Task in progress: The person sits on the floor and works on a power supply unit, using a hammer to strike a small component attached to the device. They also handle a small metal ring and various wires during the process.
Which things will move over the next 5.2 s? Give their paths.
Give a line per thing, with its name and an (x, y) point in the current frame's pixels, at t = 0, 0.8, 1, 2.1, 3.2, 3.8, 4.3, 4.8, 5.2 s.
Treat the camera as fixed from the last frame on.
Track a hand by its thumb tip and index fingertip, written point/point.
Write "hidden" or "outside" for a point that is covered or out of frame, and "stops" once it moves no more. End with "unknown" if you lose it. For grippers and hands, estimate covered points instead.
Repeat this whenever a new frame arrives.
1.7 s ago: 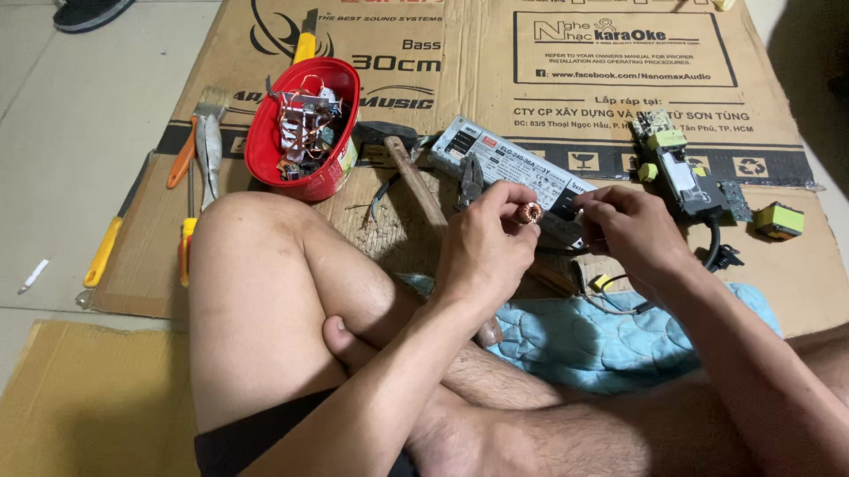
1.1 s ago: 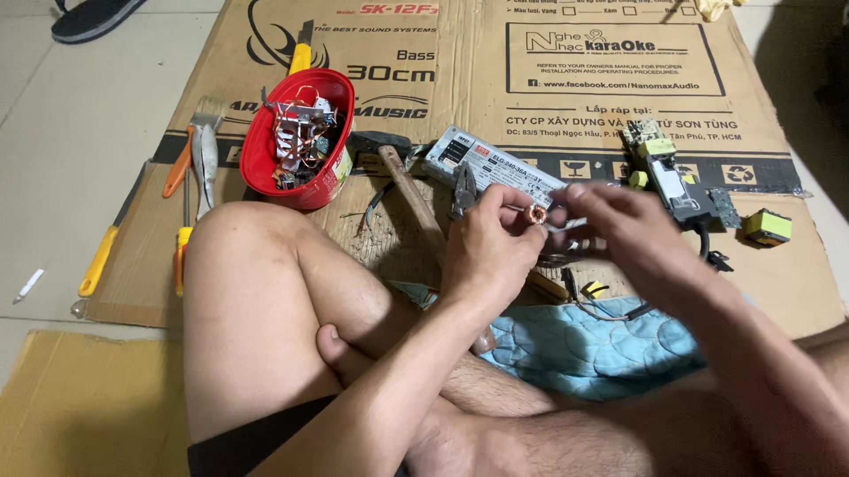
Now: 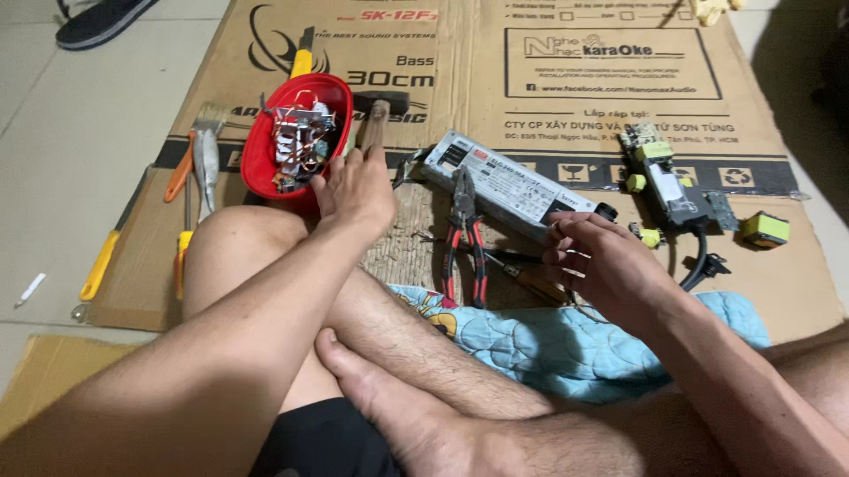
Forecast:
red and black pliers: (463, 228) (417, 209) (421, 220) stops
yellow-handled long knife: (113, 235) (113, 235) (113, 235) (104, 214) (529, 156) (531, 154) (531, 164) stops
left hand: (376, 188)/(377, 146) (448, 246)/(407, 205) (415, 213)/(408, 192) (110, 225)/(90, 220) (544, 174)/(540, 156) (544, 174)/(543, 165) (543, 184)/(548, 172) (552, 188)/(552, 162) (553, 188)/(546, 161)
right hand: (561, 225)/(549, 221) (515, 253)/(517, 249) (511, 258)/(519, 250) (393, 196)/(397, 199) (555, 190)/(546, 181) (556, 196)/(561, 187) (564, 198)/(562, 189) (566, 181)/(555, 179) (560, 183)/(545, 180)

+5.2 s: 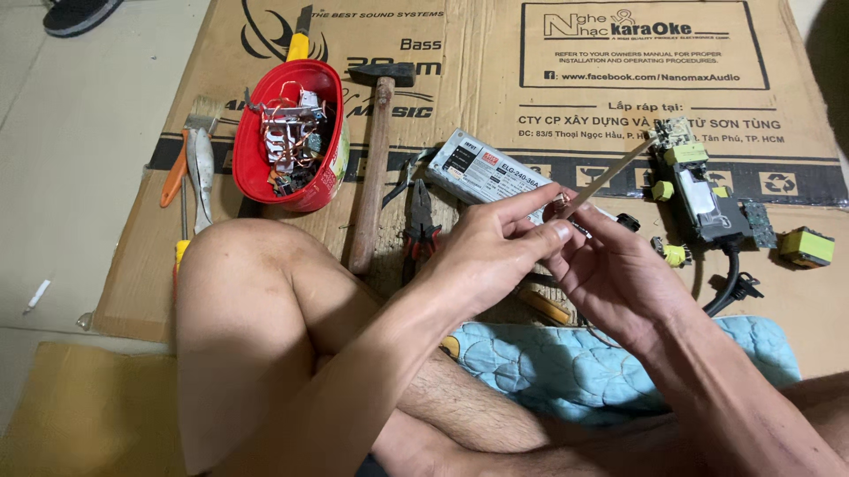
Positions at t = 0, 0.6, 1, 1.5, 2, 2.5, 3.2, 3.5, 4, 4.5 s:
left hand: (564, 226)/(559, 184) (561, 222)/(554, 193) (554, 226)/(545, 192) (543, 223)/(540, 201) (553, 235)/(546, 199) (547, 239)/(542, 205) (536, 214)/(527, 202) (543, 224)/(544, 196) (551, 220)/(544, 195) (546, 229)/(546, 207)
right hand: (575, 204)/(557, 199) (570, 216)/(554, 208) (572, 211)/(561, 199) (574, 215)/(563, 205) (570, 210)/(559, 198) (571, 212)/(565, 199) (554, 216)/(552, 189) (561, 217)/(559, 198) (557, 221)/(552, 200) (557, 227)/(549, 204)

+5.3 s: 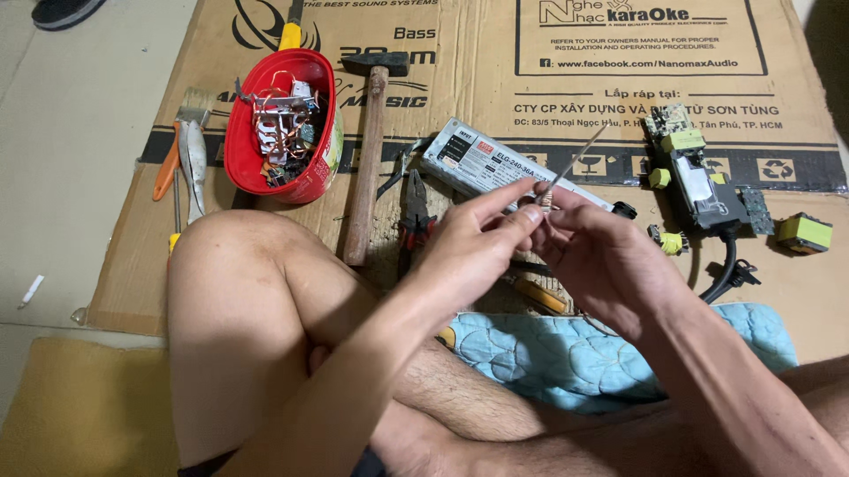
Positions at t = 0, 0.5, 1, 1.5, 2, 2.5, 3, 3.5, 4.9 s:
right hand: (547, 211)/(526, 183) (556, 195)/(527, 205) (547, 200)/(536, 201) (551, 196)/(534, 180) (554, 198)/(533, 190) (560, 193)/(541, 199) (556, 194)/(539, 196) (550, 198)/(544, 207) (547, 199)/(529, 195)

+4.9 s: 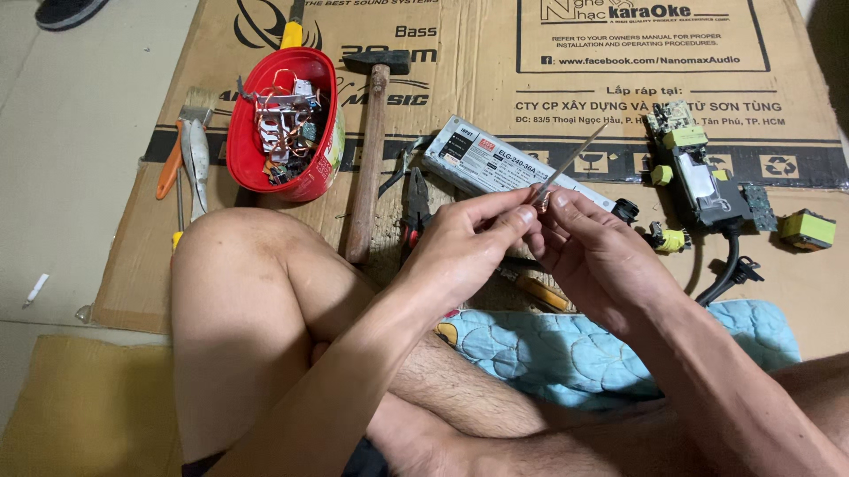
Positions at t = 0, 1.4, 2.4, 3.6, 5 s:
left hand: (530, 208)/(530, 190) (537, 227)/(534, 198) (516, 216)/(526, 196) (526, 216)/(527, 196) (532, 225)/(530, 201)

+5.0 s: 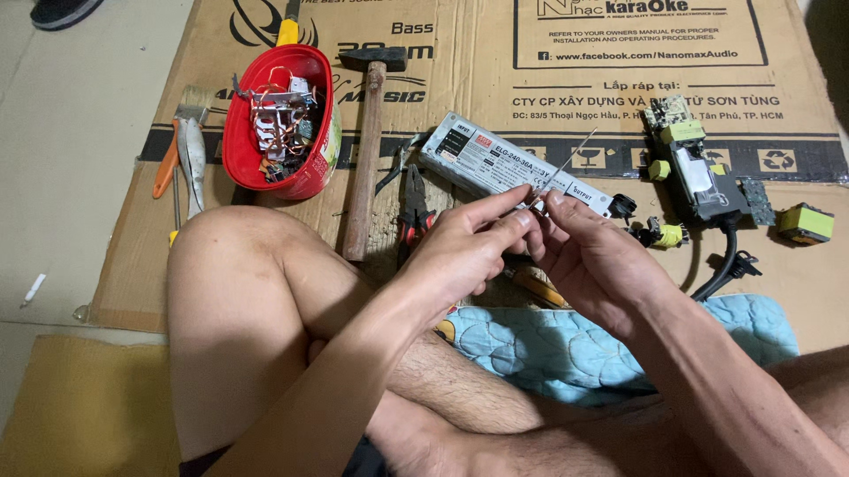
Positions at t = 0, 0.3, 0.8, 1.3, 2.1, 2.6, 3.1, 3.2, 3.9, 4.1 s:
right hand: (549, 189)/(537, 197) (551, 188)/(541, 196) (542, 197)/(535, 194) (549, 191)/(539, 188) (553, 190)/(544, 186) (546, 196)/(542, 191) (536, 209)/(536, 189) stops

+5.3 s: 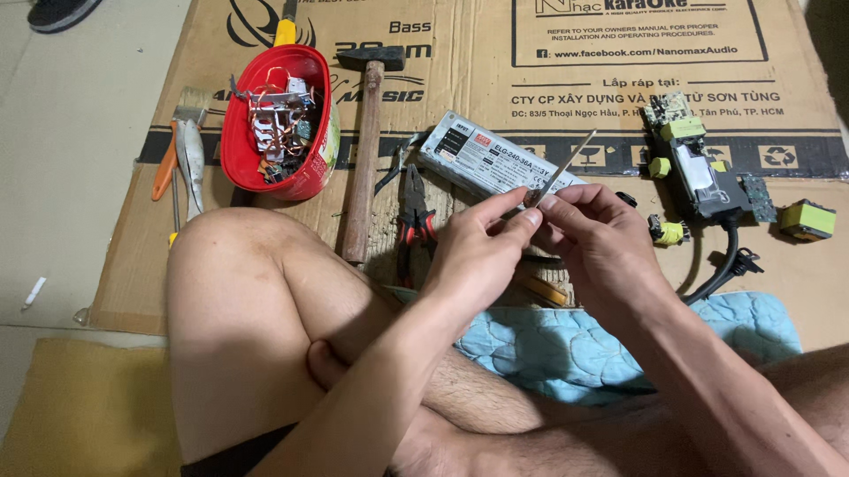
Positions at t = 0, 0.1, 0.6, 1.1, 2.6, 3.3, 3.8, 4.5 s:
small copper-wound ring coil: (533, 200) (532, 199) (527, 202) (424, 203) hidden hidden hidden hidden
yellow-handled long knife: (517, 223) (515, 221) (464, 218) (395, 228) (448, 252) (448, 229) stops
left hand: (530, 212)/(522, 193) (529, 210)/(523, 197) (520, 203)/(511, 211) (417, 201)/(416, 210) (469, 258)/(463, 250) (323, 147)/(324, 138) (308, 154)/(305, 149) (322, 172)/(321, 179)
right hand: (540, 196)/(555, 196) (537, 196)/(552, 196) (525, 201)/(542, 191) (520, 213)/(509, 235) (561, 282)/(573, 271) (533, 266)/(532, 261) (529, 265)/(529, 264) (519, 269)/(516, 264)

